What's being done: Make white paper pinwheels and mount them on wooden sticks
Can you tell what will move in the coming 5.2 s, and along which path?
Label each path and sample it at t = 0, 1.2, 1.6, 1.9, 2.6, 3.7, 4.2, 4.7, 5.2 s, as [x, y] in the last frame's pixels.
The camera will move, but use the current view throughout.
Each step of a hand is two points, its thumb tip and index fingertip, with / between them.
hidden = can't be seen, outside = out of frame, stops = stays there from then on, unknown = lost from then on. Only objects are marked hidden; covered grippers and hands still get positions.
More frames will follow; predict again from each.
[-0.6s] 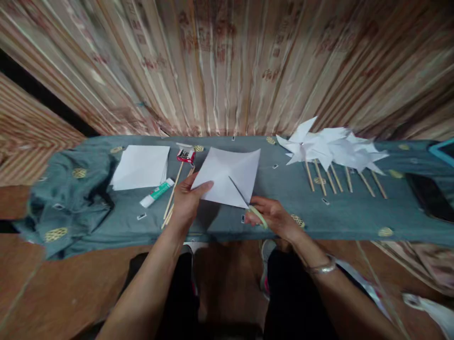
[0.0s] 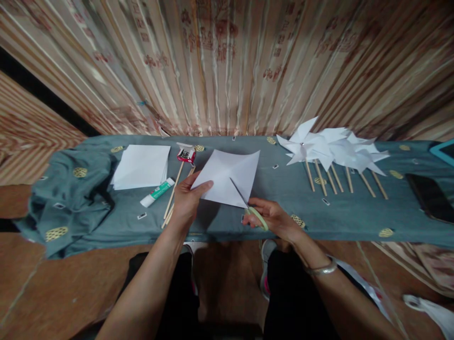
white paper square with diagonal slits: [228, 176] [247, 174] [228, 182] [209, 173] [203, 169] [208, 169] [208, 170] [207, 170] [212, 172]
scissors with pale green handles: [250, 209] [273, 180] [256, 186] [247, 201] [238, 215] stops
left hand: [214, 182]/[208, 173] [232, 203]/[225, 179] [221, 182]/[220, 179] [197, 174]/[195, 169] [190, 172]/[192, 167] [195, 174]/[198, 167] [195, 174]/[197, 166] [194, 174]/[196, 168] [199, 176]/[200, 168]
right hand: [244, 220]/[239, 207] [260, 184]/[266, 176] [241, 190]/[248, 181] [233, 206]/[236, 203] [228, 227]/[230, 226] stops

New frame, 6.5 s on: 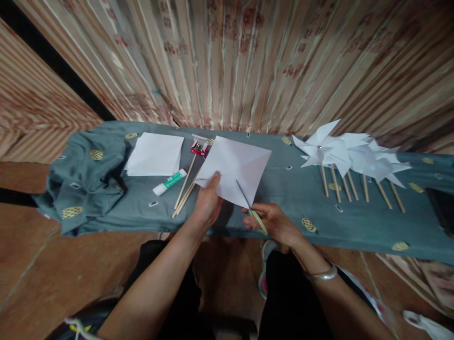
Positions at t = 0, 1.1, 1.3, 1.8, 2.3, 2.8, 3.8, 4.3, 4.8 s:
white paper square with diagonal slits: [233, 169] [235, 172] [238, 173] [237, 173] [236, 172] [219, 167] [262, 167] [226, 155] [235, 160]
scissors with pale green handles: [251, 210] [253, 211] [254, 210] [252, 209] [251, 209] [285, 212] [302, 178] [268, 207] [268, 211]
left hand: [219, 173]/[220, 166] [222, 174]/[222, 167] [223, 175]/[225, 170] [222, 175]/[223, 168] [221, 175]/[222, 170] [207, 168]/[204, 158] [249, 176]/[253, 170] [211, 161]/[214, 152] [220, 164]/[226, 158]
right hand: [240, 224]/[241, 217] [241, 220]/[244, 218] [242, 220]/[247, 220] [240, 220]/[246, 219] [240, 219]/[246, 219] [278, 220]/[275, 216] [282, 178]/[281, 178] [263, 214]/[255, 212] [261, 221]/[255, 220]

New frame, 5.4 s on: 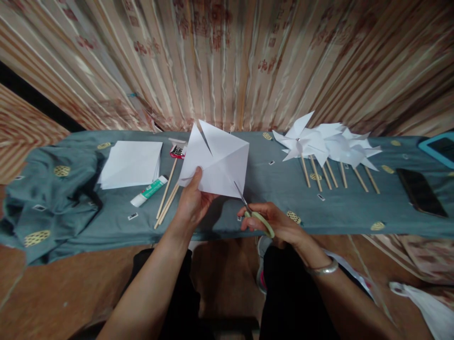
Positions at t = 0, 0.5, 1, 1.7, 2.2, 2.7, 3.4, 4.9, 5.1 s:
white paper square with diagonal slits: [216, 161] [214, 161] [213, 161] [218, 163] [221, 166] [224, 168] stops
left hand: [200, 169]/[208, 162] [200, 169]/[204, 161] [199, 169]/[204, 162] [202, 171]/[207, 163] [207, 172]/[212, 165] [210, 173]/[214, 167] [212, 176]/[218, 173] stops

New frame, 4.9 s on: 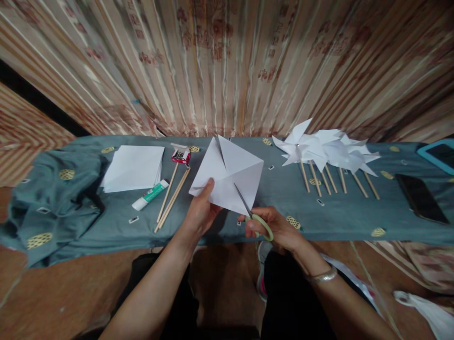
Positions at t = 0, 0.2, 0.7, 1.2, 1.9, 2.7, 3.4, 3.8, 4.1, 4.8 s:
white paper square with diagonal slits: [227, 174] [227, 174] [226, 174] [224, 174] [209, 182] [215, 183] [214, 182] [211, 179] [194, 176] [244, 184]
scissors with pale green handles: [250, 214] [250, 215] [250, 215] [247, 220] [250, 232] [243, 231] [242, 229] [240, 233] [276, 228] [295, 180]
left hand: [213, 181]/[219, 178] [213, 181]/[219, 177] [212, 180]/[217, 175] [208, 180]/[213, 176] [194, 187]/[189, 171] [199, 189]/[201, 177] [197, 188]/[199, 176] [192, 186]/[194, 174] [179, 183]/[180, 170] [197, 183]/[228, 181]
right hand: [245, 224]/[240, 227] [244, 224]/[240, 227] [241, 226]/[240, 227] [241, 230]/[238, 232] [248, 246]/[239, 244] [237, 243]/[242, 252] [231, 241]/[233, 244] [235, 247]/[231, 247] [266, 236]/[260, 232] [272, 183]/[277, 179]

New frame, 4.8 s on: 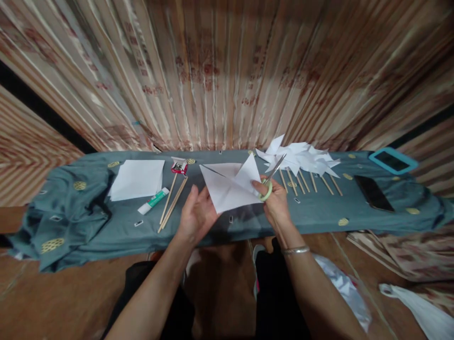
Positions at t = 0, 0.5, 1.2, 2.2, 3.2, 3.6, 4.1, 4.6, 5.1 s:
white paper square with diagonal slits: [232, 183] [215, 178] [197, 182] [197, 184] [195, 183] [194, 183] [198, 184] [198, 185] [202, 187]
scissors with pale green handles: [269, 179] [249, 178] [230, 217] stops
left hand: [198, 182]/[220, 182] [211, 183]/[208, 174] [188, 185]/[188, 178] [188, 188]/[188, 180] [185, 189]/[185, 179] [184, 188]/[184, 179] [189, 189]/[189, 181] stops
right hand: [252, 182]/[257, 180] [233, 179]/[239, 178] [222, 227]/[224, 230] [220, 227]/[223, 232] [221, 233]/[224, 230] [220, 231]/[224, 229] stops

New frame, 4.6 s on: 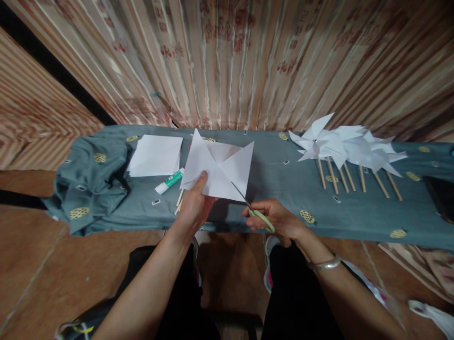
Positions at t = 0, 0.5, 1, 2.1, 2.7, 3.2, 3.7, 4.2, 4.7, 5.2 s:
white paper square with diagonal slits: [219, 168] [223, 170] [225, 171] [226, 170] [226, 171] [226, 167] [242, 179] [245, 182] [241, 186] [241, 186]
scissors with pale green handles: [253, 210] [252, 209] [253, 209] [252, 206] [254, 206] [270, 211] [292, 185] [301, 182] stops
left hand: [209, 171]/[208, 162] [212, 173]/[211, 163] [214, 175]/[213, 165] [215, 176]/[213, 166] [217, 176]/[217, 166] [218, 170]/[218, 160] [238, 177]/[237, 172] [248, 185]/[240, 173] [209, 174]/[214, 166] [169, 188]/[168, 183]
right hand: [244, 224]/[245, 220] [244, 225]/[243, 219] [243, 221]/[242, 219] [242, 219]/[242, 218] [243, 219]/[243, 217] [262, 227]/[262, 220] [291, 197]/[300, 180] [303, 189]/[308, 180] [278, 181]/[278, 174] [268, 181]/[267, 175]

